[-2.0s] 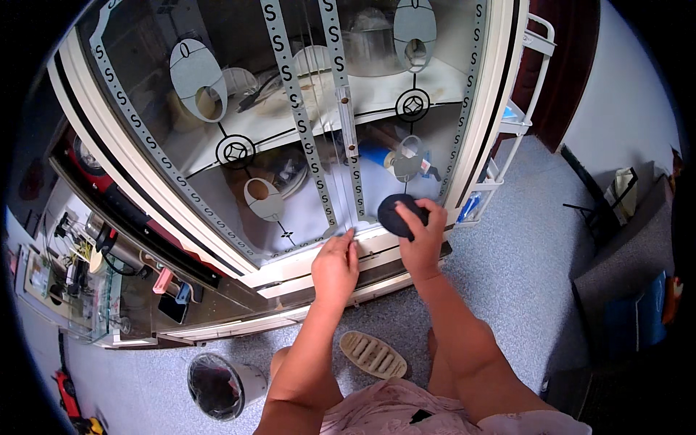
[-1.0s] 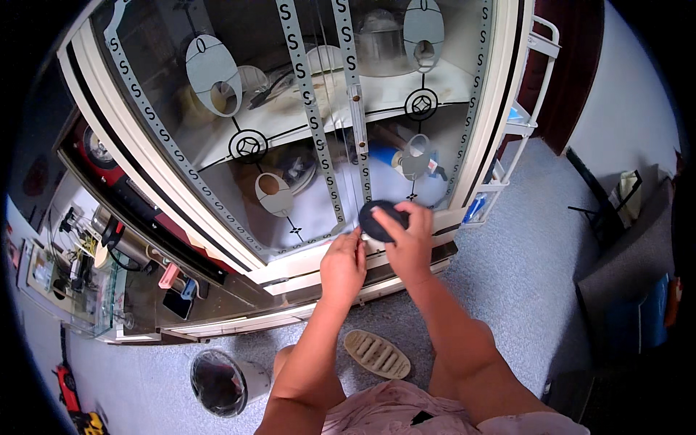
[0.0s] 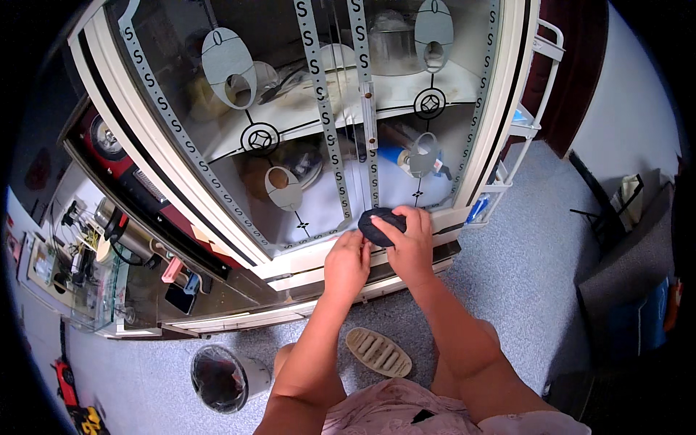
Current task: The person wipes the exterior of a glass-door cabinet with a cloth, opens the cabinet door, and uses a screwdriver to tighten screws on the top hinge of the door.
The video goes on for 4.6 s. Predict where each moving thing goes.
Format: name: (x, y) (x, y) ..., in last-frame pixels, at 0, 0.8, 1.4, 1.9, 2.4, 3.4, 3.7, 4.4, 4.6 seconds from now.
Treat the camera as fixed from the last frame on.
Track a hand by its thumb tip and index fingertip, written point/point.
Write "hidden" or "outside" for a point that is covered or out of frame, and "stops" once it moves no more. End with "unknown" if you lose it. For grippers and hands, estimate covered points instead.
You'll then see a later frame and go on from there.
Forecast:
black cleaning cloth: (381, 226) (220, 232) (267, 242) (221, 242) (263, 259) (335, 257) (413, 213) (388, 241) (385, 242)
left hand: (367, 241)/(364, 226) (225, 231)/(182, 232) (270, 261)/(267, 228) (231, 252)/(211, 226) (268, 271)/(250, 250) (312, 256)/(332, 241) (332, 250)/(334, 234) (368, 262)/(369, 252) (365, 257)/(373, 258)
right hand: (392, 236)/(375, 215) (365, 257)/(352, 235) (358, 259)/(344, 252) (359, 260)/(345, 252) (351, 256)/(339, 249) (331, 277)/(336, 231) (416, 222)/(420, 195) (395, 234)/(394, 216) (394, 247)/(388, 228)

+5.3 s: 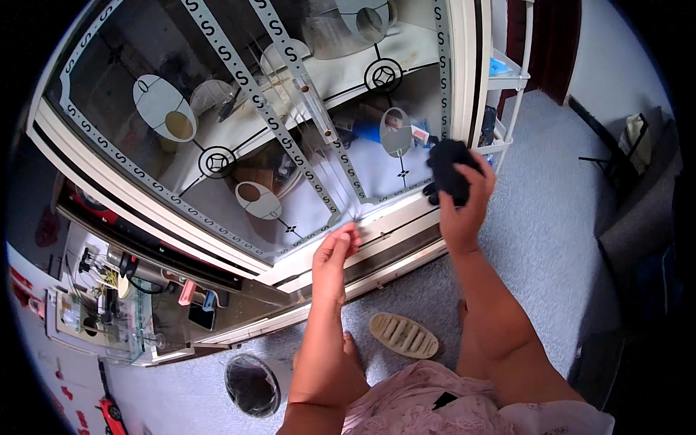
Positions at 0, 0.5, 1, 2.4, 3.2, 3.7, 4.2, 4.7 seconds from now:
black cleaning cloth: (450, 171) (364, 218) (452, 163) (406, 197) (400, 206) (458, 163) (377, 210) (446, 156)
left hand: (344, 231)/(353, 223) (349, 233)/(347, 219) (363, 234)/(354, 214) (370, 235)/(348, 206) (363, 241)/(348, 213) (367, 236)/(350, 209) stops
right hand: (445, 187)/(457, 163) (366, 229)/(356, 219) (450, 173)/(454, 151) (413, 208)/(404, 191) (406, 213)/(396, 200) (450, 177)/(459, 152) (380, 223)/(370, 207) (430, 170)/(447, 138)

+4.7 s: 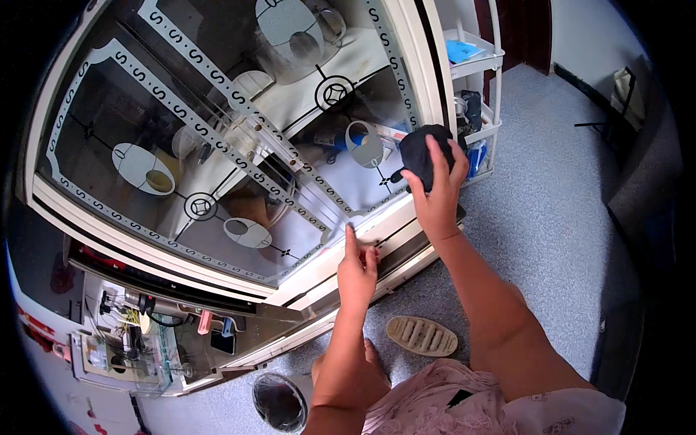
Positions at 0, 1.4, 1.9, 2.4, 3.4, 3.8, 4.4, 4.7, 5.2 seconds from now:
black cleaning cloth: (426, 156) (364, 236) hidden hidden (377, 227) (407, 207) (387, 223) (388, 224) (403, 213)
left hand: (368, 247)/(347, 222) (364, 249)/(354, 222) (364, 253)/(345, 225) (369, 260)/(351, 227) (353, 258)/(348, 240) (354, 255)/(346, 236) (355, 254)/(347, 235) (355, 247)/(349, 233) (345, 281)/(336, 265)
right hand: (415, 172)/(423, 137) (372, 222)/(358, 218) (391, 197)/(372, 193) (431, 183)/(410, 167) (390, 237)/(368, 219) (420, 216)/(400, 201) (402, 232)/(382, 213) (404, 235)/(381, 217) (412, 221)/(393, 205)

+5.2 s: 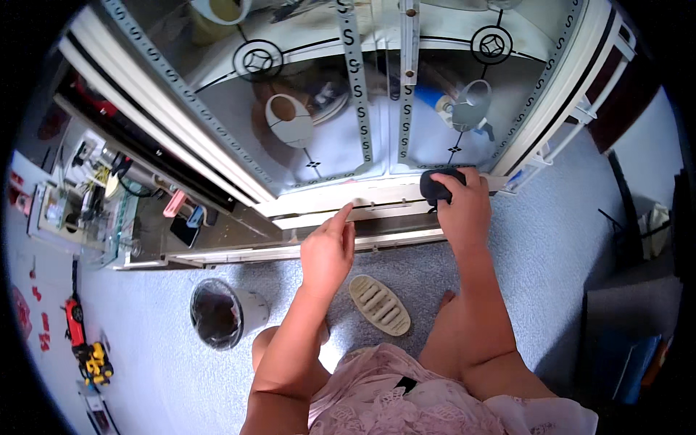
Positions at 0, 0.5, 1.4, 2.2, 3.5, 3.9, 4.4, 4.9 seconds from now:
black cleaning cloth: (440, 187) (390, 188) hidden outside outside (306, 108) outside (448, 44)
left hand: (350, 223)/(349, 202) (328, 206)/(329, 190) (284, 172)/(263, 140) (273, 161)/(226, 124) unknown
right hand: (444, 198)/(435, 173) (397, 202)/(387, 179) unknown

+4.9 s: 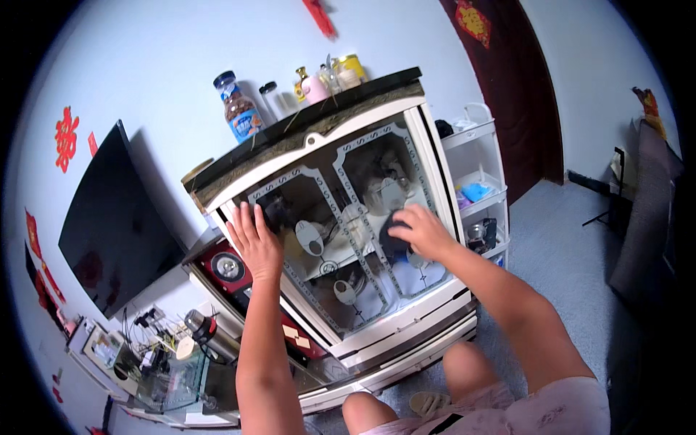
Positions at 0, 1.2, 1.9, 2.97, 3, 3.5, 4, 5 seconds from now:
black cleaning cloth: (396, 234) (417, 112) (449, 213) (441, 220) (440, 206) (437, 193) (434, 209) (391, 189)
left hand: (262, 224)/(257, 200) (293, 221)/(305, 196) (295, 219)/(306, 196) (290, 222)/(302, 197) stops
right hand: (406, 232)/(395, 230) (433, 115)/(414, 101) (459, 216)/(446, 207) (451, 222)/(438, 213) (449, 208)/(436, 199) (440, 197)/(431, 186) (444, 213)/(428, 201) (400, 188)/(385, 177)

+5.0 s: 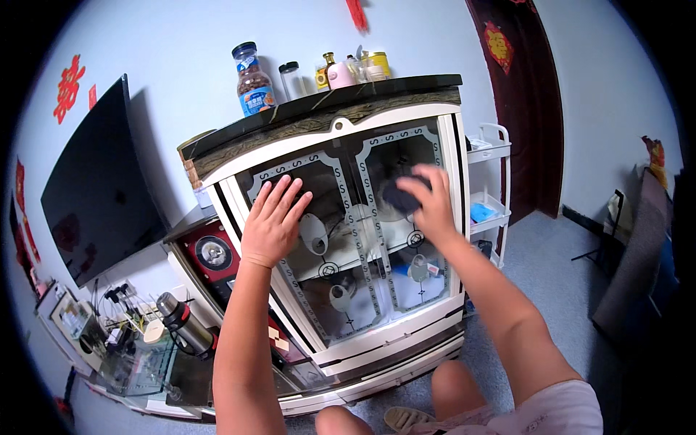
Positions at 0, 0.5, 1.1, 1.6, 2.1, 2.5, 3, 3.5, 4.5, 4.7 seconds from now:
black cleaning cloth: (405, 194) (359, 221) (317, 169) (308, 217) (289, 230) (325, 291) (307, 235) (346, 278) (328, 260) (307, 176)
left hand: (290, 213)/(309, 189) (290, 211)/(311, 185) (264, 203)/(258, 169) (260, 198)/(257, 170) (241, 206)/(235, 174) (250, 204)/(248, 175) (252, 207)/(250, 176) (256, 205)/(251, 174) stops
right hand: (413, 194)/(401, 180) (368, 228)/(354, 219) (325, 176)/(311, 165) (326, 227)/(303, 217) (285, 244)/(279, 239) (329, 297)/(318, 296) (311, 248)/(295, 244) (344, 287)/(336, 283) (337, 268)/(322, 265) (318, 185)/(299, 174)

